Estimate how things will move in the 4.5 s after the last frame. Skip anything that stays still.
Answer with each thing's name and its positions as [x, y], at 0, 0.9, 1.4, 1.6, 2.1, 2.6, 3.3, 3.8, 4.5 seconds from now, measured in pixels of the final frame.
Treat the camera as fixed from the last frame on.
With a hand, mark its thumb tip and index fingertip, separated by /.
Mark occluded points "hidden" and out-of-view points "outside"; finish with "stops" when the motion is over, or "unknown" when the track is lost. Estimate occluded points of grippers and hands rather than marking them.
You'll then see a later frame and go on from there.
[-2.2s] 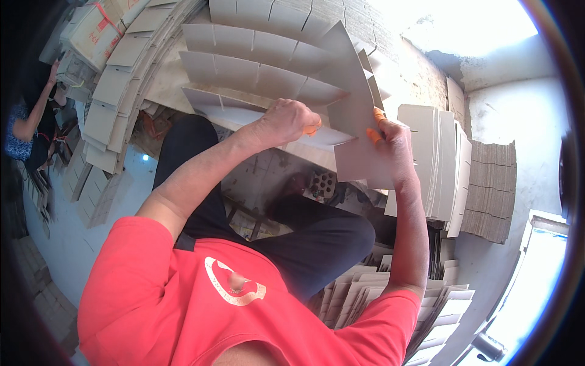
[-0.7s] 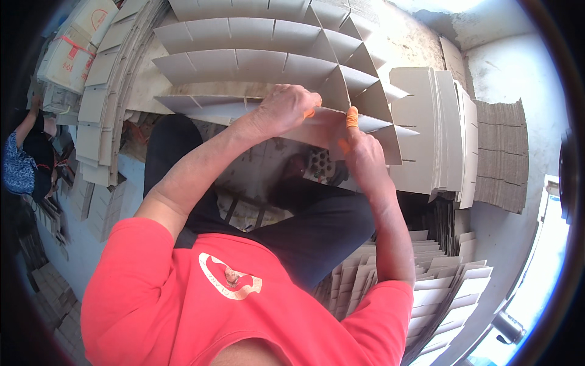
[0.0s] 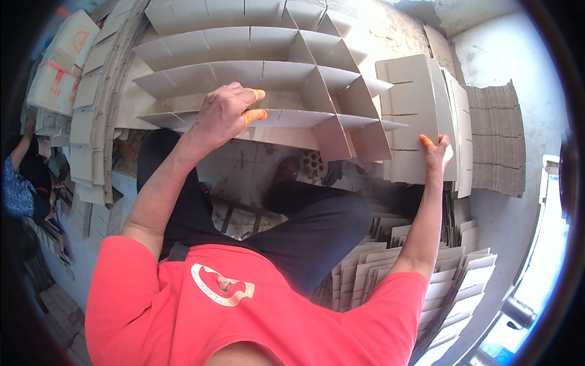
cardboard divider grid: [270, 81] [218, 76] [212, 78] [215, 77] [231, 70] [261, 77] [258, 79] [209, 74] [232, 70]
short slotted cardboard strip: [409, 117] [302, 59] [276, 61] [267, 69] [260, 65] [265, 77] stops
short slotted cardboard strip: hidden hidden hidden hidden [380, 97] [380, 97] [470, 80] [201, 64] [216, 71]
left hand: [262, 117]/[260, 95] [254, 113]/[252, 108] [254, 109]/[250, 109] [255, 112]/[252, 111] [257, 106]/[255, 103] [251, 117]/[252, 94] [227, 116]/[225, 91] [216, 112]/[212, 106] [220, 102]/[218, 100]
right hand: [425, 137]/[438, 140] [348, 74]/[360, 42] [322, 65]/[328, 39] [311, 69]/[313, 40] [294, 71]/[294, 68] [412, 98]/[421, 88] [458, 126]/[474, 126] [280, 83]/[286, 34] [236, 60]/[242, 80]

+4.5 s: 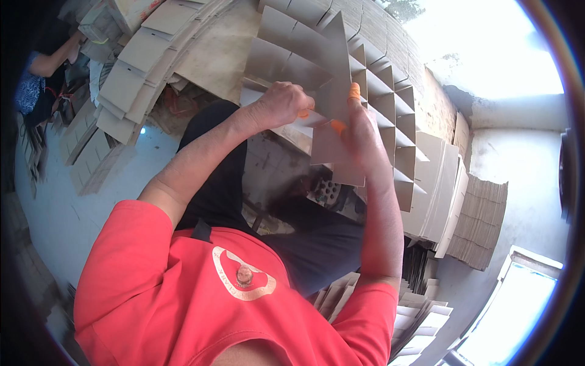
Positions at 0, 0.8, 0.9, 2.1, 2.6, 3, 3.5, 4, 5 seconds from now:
cardboard divider grid: [329, 91] [359, 118] [359, 119] [375, 102] [371, 95] [368, 90] [338, 81] [333, 87] [336, 95]
short slotted cardboard strip: [334, 91] [326, 65] stops
short slotted cardboard strip: [425, 183] [420, 179] [418, 179] [318, 71] [304, 65] [301, 60] [292, 65] [282, 62] [285, 74]
left hand: [305, 111]/[304, 108] [299, 113]/[305, 102] [299, 114]/[306, 103] [277, 94]/[278, 89] [278, 92]/[277, 89] [275, 89]/[280, 88] [283, 91]/[284, 88] [280, 88]/[281, 88] [278, 95]/[285, 83]
right hand: [350, 92]/[335, 105] [418, 211]/[434, 211] [412, 212]/[429, 212] [339, 106]/[358, 73] [325, 99]/[339, 66] [319, 97]/[335, 63] [301, 97]/[309, 79] [295, 103]/[299, 86] [304, 98]/[309, 76]

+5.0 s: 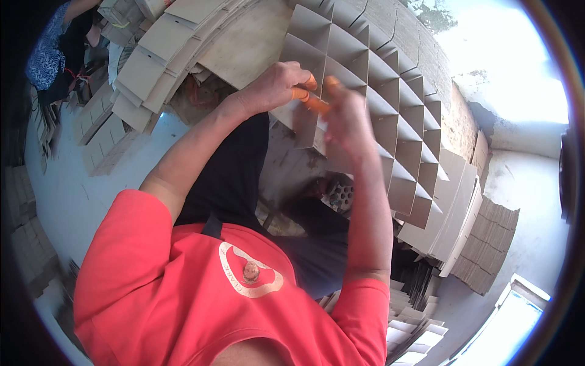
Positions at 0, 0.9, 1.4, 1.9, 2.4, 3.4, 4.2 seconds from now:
cardboard divider grid: [366, 105] [359, 109] [183, 23] [252, 15] stops
short slotted cardboard strip: [439, 201] [439, 201] [439, 201] [436, 200] [459, 204] [480, 138] [470, 133]
long slotted cardboard strip: hidden hidden hidden hidden hidden [384, 51] [366, 74]
left hand: [304, 97]/[313, 85] [326, 86]/[332, 83] [201, 4]/outside [262, 45]/[257, 36] [303, 85]/[304, 74] [412, 75]/[413, 75] [408, 113]/[410, 114]
right hand: [331, 103]/[338, 81] [382, 139]/[382, 130] [425, 195]/[432, 189] [429, 227]/[444, 229] [444, 227]/[450, 234] [449, 157]/[463, 162] [432, 154]/[453, 154]

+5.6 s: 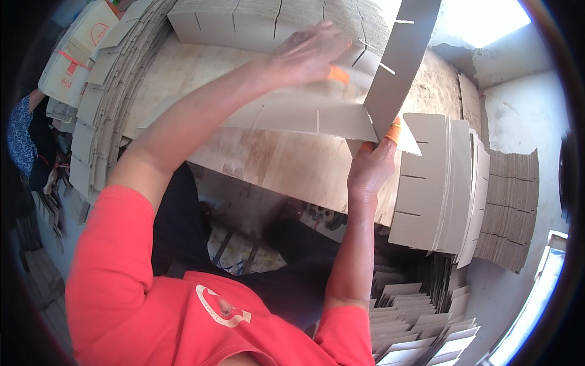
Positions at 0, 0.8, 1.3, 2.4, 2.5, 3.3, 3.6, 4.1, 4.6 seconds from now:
short slotted cardboard strip: [398, 73] [386, 68] [383, 82] [386, 83] [383, 88] [380, 121] [359, 143] [358, 156] [358, 156]
long slotted cardboard strip: [279, 114] [278, 127] [276, 127] [266, 143] [266, 146] [263, 183] [257, 183] [265, 187] [265, 187]
long slotted cardboard strip: [265, 27] [266, 46] [263, 61] [219, 118] stops
long slotted cardboard strip: hidden hidden [267, 26] [265, 28] [264, 29] [275, 59] [261, 79] [216, 80] [216, 80]
left hand: [341, 76]/[339, 49] [333, 51]/[332, 51] [354, 87]/[346, 78] [329, 35]/[325, 31] [329, 36]/[325, 32] [339, 66]/[339, 63] [328, 86]/[325, 84] [312, 80]/[320, 53] [253, 174]/[256, 141]
right hand: [371, 140]/[396, 117] [369, 142]/[398, 111] [377, 127]/[375, 123] [365, 166]/[391, 132] [363, 170]/[389, 135] [364, 196]/[392, 160] [366, 205]/[383, 165] [405, 196]/[419, 178] [433, 206]/[445, 209]

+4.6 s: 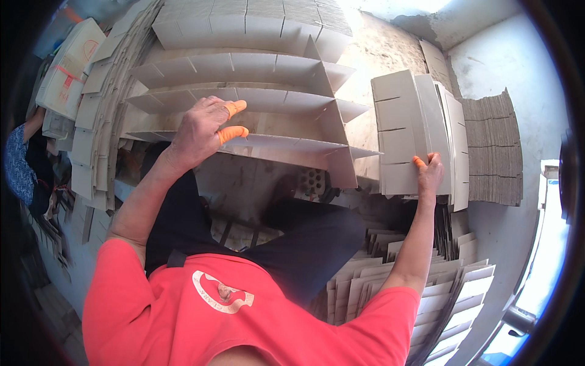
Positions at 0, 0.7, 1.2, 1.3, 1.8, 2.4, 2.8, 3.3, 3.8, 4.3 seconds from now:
long slotted cardboard strip: [251, 146] [208, 139] [203, 136] [202, 137] [204, 135] [207, 133] [228, 135] [251, 139] [233, 141] [196, 138]
short slotted cardboard strip: [399, 133] [318, 91] [304, 97] [303, 96] [290, 94] [288, 102] [260, 73] stops
short slotted cardboard strip: hidden hidden hidden hidden [390, 134] [390, 134] [390, 134] [400, 132] [439, 111] [267, 86]
left hand: [242, 135]/[242, 105] [254, 138]/[254, 131] [258, 134]/[255, 129] [257, 134]/[254, 129] [259, 132]/[258, 126] [261, 132]/[260, 124] [259, 139]/[261, 123] [248, 139]/[247, 119] [235, 138]/[233, 118] [227, 130]/[229, 127]
right hand: [416, 158]/[429, 159] [355, 129]/[372, 87] [347, 120]/[354, 80] [346, 118]/[352, 78] [332, 120]/[338, 83] [319, 119]/[317, 94] [337, 120]/[340, 104] [412, 160]/[428, 157] [445, 141]/[446, 150] [314, 103]/[324, 86]

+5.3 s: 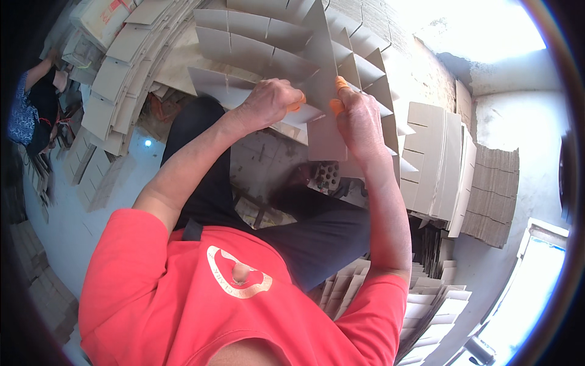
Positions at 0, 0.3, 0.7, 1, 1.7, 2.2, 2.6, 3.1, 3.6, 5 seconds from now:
long slotted cardboard strip: [274, 101] [290, 107] [290, 107] [290, 107] [290, 107] [290, 107] [290, 107] [262, 103] [258, 98] [279, 106]
long slotted cardboard strip: [274, 31] [274, 31] [291, 38] [290, 38] [317, 55] [307, 50] stops
short slotted cardboard strip: [322, 82] [325, 83] [323, 83] [325, 83] [320, 96] stops
short slotted cardboard strip: [422, 157] [422, 157] [422, 157] [422, 157] [422, 157] [438, 152] [424, 98] [298, 62] [292, 59] [285, 85]
left hand: [297, 103]/[297, 102] [301, 94]/[302, 86] [279, 33]/[284, 28] [277, 31]/[279, 28] [283, 35]/[311, 32] [268, 51]/[285, 31] [254, 96]/[263, 71] [259, 96]/[259, 89] [260, 95]/[260, 88] [257, 99]/[267, 84]
right hand: [336, 105]/[335, 94] [338, 106]/[339, 95] [341, 117]/[341, 112] [343, 118]/[341, 111] [433, 167]/[442, 163] [435, 185]/[445, 190] [426, 141]/[452, 120] [332, 101]/[341, 65] [320, 105]/[331, 68] [341, 109]/[342, 103]

